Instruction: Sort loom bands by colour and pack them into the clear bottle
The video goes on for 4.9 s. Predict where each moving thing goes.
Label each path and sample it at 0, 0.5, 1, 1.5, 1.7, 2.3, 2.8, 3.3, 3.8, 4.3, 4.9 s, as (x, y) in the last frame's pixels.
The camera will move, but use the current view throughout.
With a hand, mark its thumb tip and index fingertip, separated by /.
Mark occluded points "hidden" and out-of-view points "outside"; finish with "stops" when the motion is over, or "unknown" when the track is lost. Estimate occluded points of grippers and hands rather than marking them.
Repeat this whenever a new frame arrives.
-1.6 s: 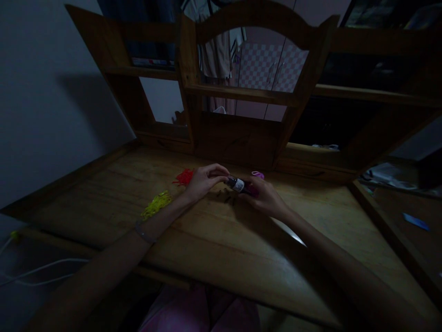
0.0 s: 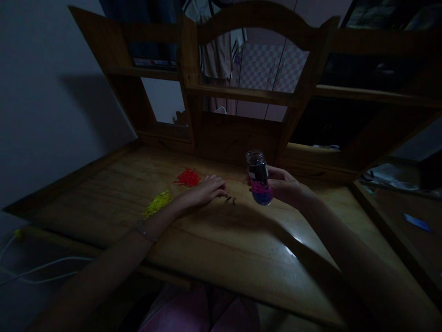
clear plastic bottle: (259, 178) (257, 177) (257, 177) (257, 177) (256, 179) (255, 179) (252, 181) (252, 182) (252, 183) (252, 183) (249, 186)
black loom bands: (230, 199) (231, 198) (229, 194) (232, 197) (233, 196) (232, 198) (236, 196) (237, 197) (230, 188) (234, 182) hidden
left hand: (227, 192)/(225, 194) (231, 192)/(235, 195) (240, 199)/(235, 193) (241, 206)/(234, 197) (236, 203)/(235, 200) (229, 203)/(235, 199) (239, 196)/(243, 196) (237, 201)/(244, 193) (238, 196)/(237, 190) (234, 182)/(232, 179) (235, 178)/(234, 175)
right hand: (267, 184)/(252, 172) (265, 183)/(251, 171) (263, 183)/(252, 173) (264, 184)/(252, 173) (262, 185)/(252, 174) (261, 187)/(250, 175) (259, 188)/(249, 177) (258, 189)/(248, 179) (257, 189)/(249, 178) (255, 193)/(247, 178) (249, 196)/(245, 183)

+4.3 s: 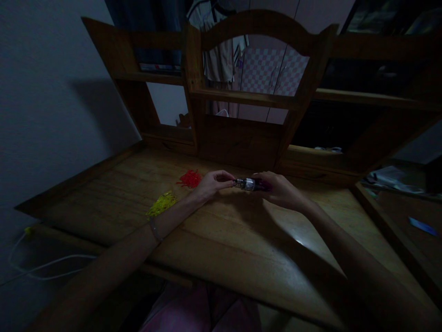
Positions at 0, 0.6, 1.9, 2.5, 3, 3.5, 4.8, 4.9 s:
clear plastic bottle: (253, 184) (251, 187) (244, 186) (253, 215) (212, 208) (193, 207) (185, 203) (186, 201)
left hand: (236, 184)/(234, 180) (236, 179)/(235, 176) (225, 174)/(223, 159) (168, 205)/(168, 197) (168, 215)/(164, 195) (164, 219)/(165, 198) (160, 194)/(157, 192) (160, 191)/(159, 189)
right hand: (256, 194)/(249, 179) (250, 197)/(246, 184) (247, 191)/(251, 194) (253, 217)/(254, 213) (208, 220)/(204, 197) (189, 213)/(184, 198) (184, 213)/(181, 195) (184, 212)/(182, 193)

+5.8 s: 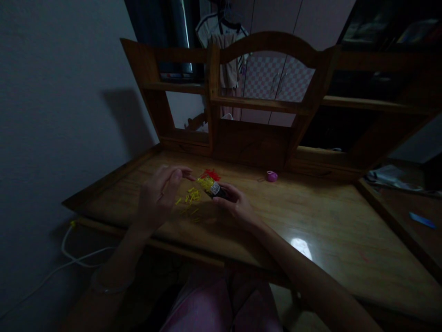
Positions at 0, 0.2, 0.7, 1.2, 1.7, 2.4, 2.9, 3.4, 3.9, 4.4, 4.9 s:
clear plastic bottle: (218, 191) (218, 191) (218, 193) (218, 194) (234, 177) (229, 182) (229, 184) (228, 183) (227, 184) (228, 184) (225, 191)
yellow loom bands: (205, 184) (206, 185) (207, 188) (208, 188) (232, 168) (225, 173) (224, 174) (224, 174) (224, 174) (223, 176) (210, 185)
left hand: (180, 174)/(192, 171) (183, 174)/(197, 174) (197, 181)/(206, 179) (198, 182)/(207, 179) (189, 181)/(191, 183) (210, 189)/(213, 193) (189, 198)/(195, 196) (201, 198)/(196, 194) (201, 209)/(205, 199) (200, 204)/(203, 200) (207, 183)/(206, 180)
right hand: (215, 201)/(214, 184) (215, 201)/(214, 184) (214, 203)/(212, 187) (215, 203)/(213, 186) (234, 184)/(234, 170) (231, 187)/(230, 174) (230, 189)/(228, 176) (230, 189)/(228, 176) (230, 189)/(228, 177) (229, 190)/(227, 177) (222, 200)/(220, 185)

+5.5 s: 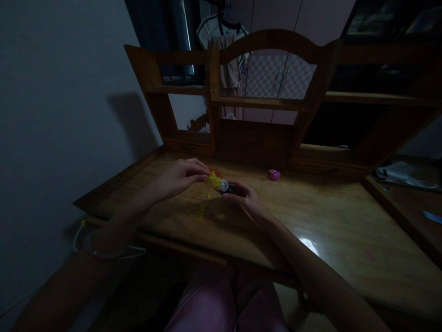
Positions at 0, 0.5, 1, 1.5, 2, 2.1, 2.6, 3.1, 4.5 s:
left hand: (210, 178)/(213, 178) (213, 180)/(209, 180) (211, 175)/(211, 180) (210, 177)/(207, 175) (207, 187)/(205, 179) (208, 190)/(205, 184) (202, 190)/(202, 193) (206, 195)/(207, 191) (197, 202)/(209, 200)

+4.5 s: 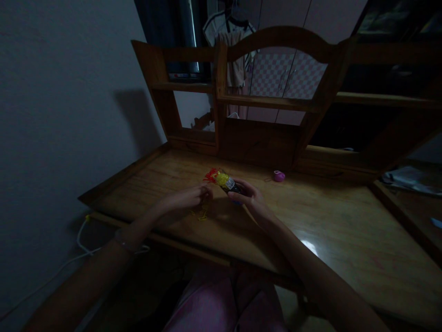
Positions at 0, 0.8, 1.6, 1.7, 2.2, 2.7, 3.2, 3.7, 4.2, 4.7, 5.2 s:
clear plastic bottle: (231, 186) (231, 188) (230, 187) (229, 190) stops
yellow loom bands: (223, 180) (223, 181) (220, 182) (217, 185) (216, 188) (215, 186) (221, 184) (217, 187) (215, 189) (214, 188) (218, 188)
left hand: (201, 201)/(212, 200) (207, 211)/(209, 208) (200, 203)/(203, 201) (197, 193)/(199, 191) (210, 188)/(209, 184) (213, 181)/(211, 180) (219, 178)/(217, 175) (211, 181)/(212, 181) (209, 183)/(211, 179) (205, 185)/(206, 183) (210, 184)/(213, 181)
right hand: (230, 195)/(229, 180) (230, 196)/(228, 181) (228, 197)/(227, 182) (227, 199)/(225, 184) (226, 202)/(224, 186) (225, 202)/(223, 186) (227, 199)/(226, 182) (226, 202)/(223, 184) stops

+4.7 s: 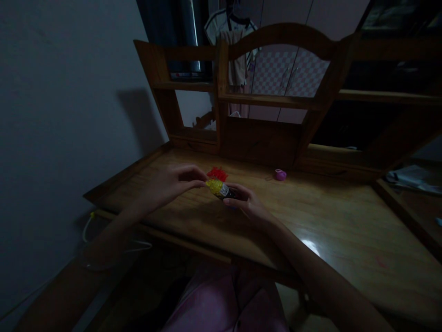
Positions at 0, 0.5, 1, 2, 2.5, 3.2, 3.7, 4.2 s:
yellow loom bands: (215, 186) (219, 185) (220, 184) (219, 186) (220, 186) (224, 193) (226, 193) (228, 183)
left hand: (206, 183)/(207, 181) (212, 182)/(214, 179) (210, 181)/(215, 178) (210, 188)/(217, 181) (210, 186)/(218, 179) (216, 183)/(224, 187) (218, 183)/(229, 177) (203, 180)/(202, 185)
right hand: (226, 203)/(223, 185) (227, 202)/(224, 183) (228, 199)/(225, 182) (228, 200)/(225, 183) (228, 199)/(226, 182) (226, 204)/(223, 187) (227, 203)/(223, 186) (231, 193)/(229, 179)

